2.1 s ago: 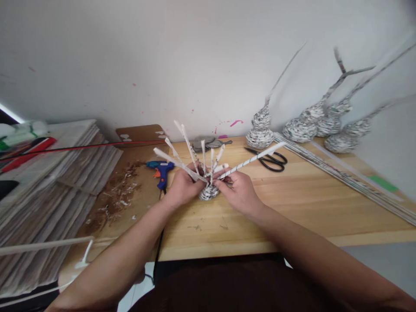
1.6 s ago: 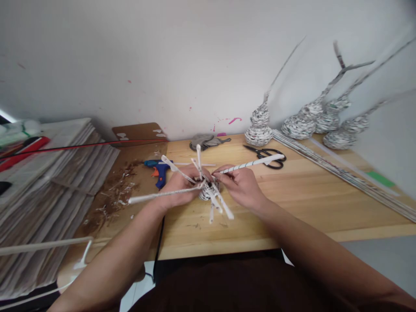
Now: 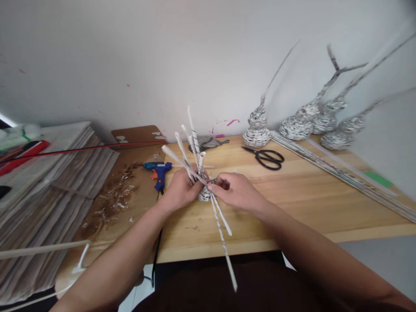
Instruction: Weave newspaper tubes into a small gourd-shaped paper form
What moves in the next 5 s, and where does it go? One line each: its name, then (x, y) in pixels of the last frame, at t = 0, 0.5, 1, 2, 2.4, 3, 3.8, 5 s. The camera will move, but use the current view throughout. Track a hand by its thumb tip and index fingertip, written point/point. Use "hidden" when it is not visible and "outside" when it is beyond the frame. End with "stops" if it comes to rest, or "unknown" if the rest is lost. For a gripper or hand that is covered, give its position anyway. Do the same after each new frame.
unfinished woven newspaper gourd with spokes: (206, 191) (206, 189) (203, 190) (200, 193) (200, 193) (199, 195) (204, 194) (207, 200)
left hand: (205, 179)/(208, 181) (207, 177)/(207, 176) (200, 189)/(205, 180) (206, 186)/(206, 184) (203, 188)/(204, 185) (200, 186)/(199, 186) (204, 182)/(205, 178) (210, 189)/(212, 178)
right hand: (209, 187)/(219, 193) (211, 183)/(207, 177) (207, 184)/(204, 175) (204, 187)/(203, 180) (206, 187)/(204, 179) (206, 185)/(205, 187) (214, 177)/(211, 180) (212, 183)/(212, 184)

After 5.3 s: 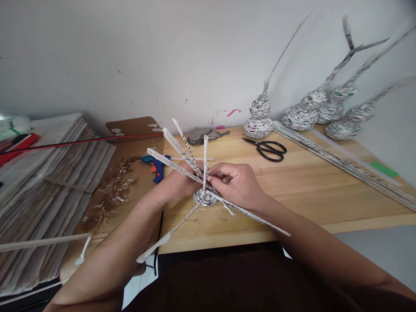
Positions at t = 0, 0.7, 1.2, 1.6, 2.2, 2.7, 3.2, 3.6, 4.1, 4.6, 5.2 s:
unfinished woven newspaper gourd with spokes: (206, 195) (208, 196) (206, 186) (204, 182) (204, 185) (203, 187) (204, 189) (205, 190) stops
left hand: (209, 183)/(210, 186) (210, 185)/(211, 188) (201, 172)/(206, 173) (199, 168)/(203, 167) (205, 175)/(205, 174) (205, 176)/(206, 174) (212, 182)/(204, 176) (211, 180)/(209, 176) (210, 178)/(208, 175) (208, 176)/(204, 176) (209, 176)/(212, 181)
right hand: (210, 179)/(204, 179) (209, 175)/(207, 172) (214, 172)/(211, 175) (210, 176)/(211, 175) (210, 172)/(208, 175) (207, 179)/(208, 179) (210, 173)/(216, 175) (213, 172)/(218, 174) (210, 167)/(216, 165) stops

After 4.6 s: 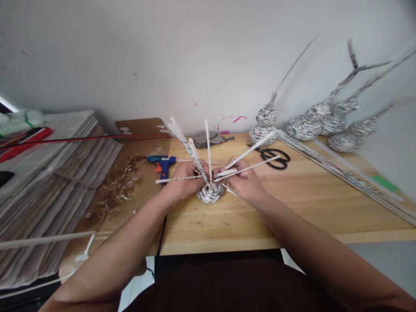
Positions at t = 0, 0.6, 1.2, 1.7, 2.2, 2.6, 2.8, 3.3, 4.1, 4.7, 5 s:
unfinished woven newspaper gourd with spokes: (211, 192) (213, 194) (215, 198) (214, 200) (213, 187) (211, 187) (210, 187) (209, 190) (211, 192) stops
left hand: (214, 179)/(209, 179) (216, 180)/(218, 184) (218, 187)/(220, 190) (224, 188)/(216, 188) (210, 173)/(208, 172) unknown
right hand: (217, 171)/(227, 170) (218, 170)/(225, 170) (219, 174)/(220, 175) (218, 180)/(214, 181) (232, 160)/(231, 151) (235, 172)/(229, 146) (226, 180)/(218, 163) (217, 177)/(215, 178) (218, 184)/(215, 184) (219, 179)/(221, 179) (219, 177)/(220, 173)

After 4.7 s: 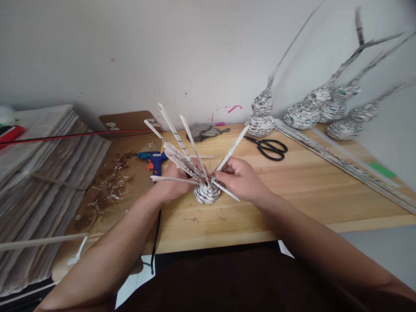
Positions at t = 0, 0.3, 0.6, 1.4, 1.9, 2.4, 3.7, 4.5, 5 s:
left hand: (207, 184)/(208, 179) (208, 180)/(204, 177) (208, 180)/(204, 176) (213, 180)/(210, 171) (211, 183)/(211, 180) (208, 183)/(213, 185) (210, 173)/(207, 173) (206, 168)/(206, 171) (205, 169)/(207, 169)
right hand: (213, 174)/(216, 174) (213, 172)/(215, 167) (214, 173)/(219, 173) (214, 169)/(221, 167) (213, 170)/(221, 170) (215, 170)/(218, 171) (220, 173)/(210, 168) (215, 174)/(214, 175) (214, 175)/(213, 176)

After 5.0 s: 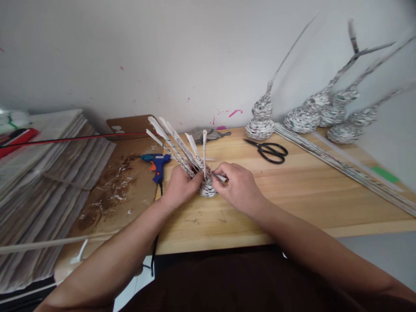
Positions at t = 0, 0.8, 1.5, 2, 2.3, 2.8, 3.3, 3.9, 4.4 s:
left hand: (206, 170)/(207, 171) (205, 174)/(204, 175) (205, 173)/(208, 170) (206, 176)/(213, 175) (205, 180)/(209, 180) (204, 170)/(200, 166) (208, 177)/(203, 171) (210, 174)/(209, 170) (210, 177)/(211, 172)
right hand: (215, 177)/(214, 178) (211, 173)/(214, 170) (215, 179)/(212, 182) (213, 182)/(213, 183) (212, 181)/(212, 182) (215, 174)/(214, 166) (213, 179)/(209, 171) (215, 174)/(216, 176) (213, 176)/(215, 178)

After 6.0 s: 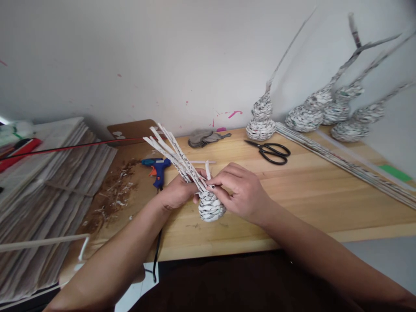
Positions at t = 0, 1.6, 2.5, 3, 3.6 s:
unfinished woven newspaper gourd with spokes: (210, 205) (202, 200) (197, 180) (200, 182) (203, 185)
left hand: (212, 190)/(213, 182) (204, 181)/(203, 179) (199, 173)/(197, 162) unknown
right hand: (213, 185)/(210, 188) (204, 193)/(211, 190) unknown

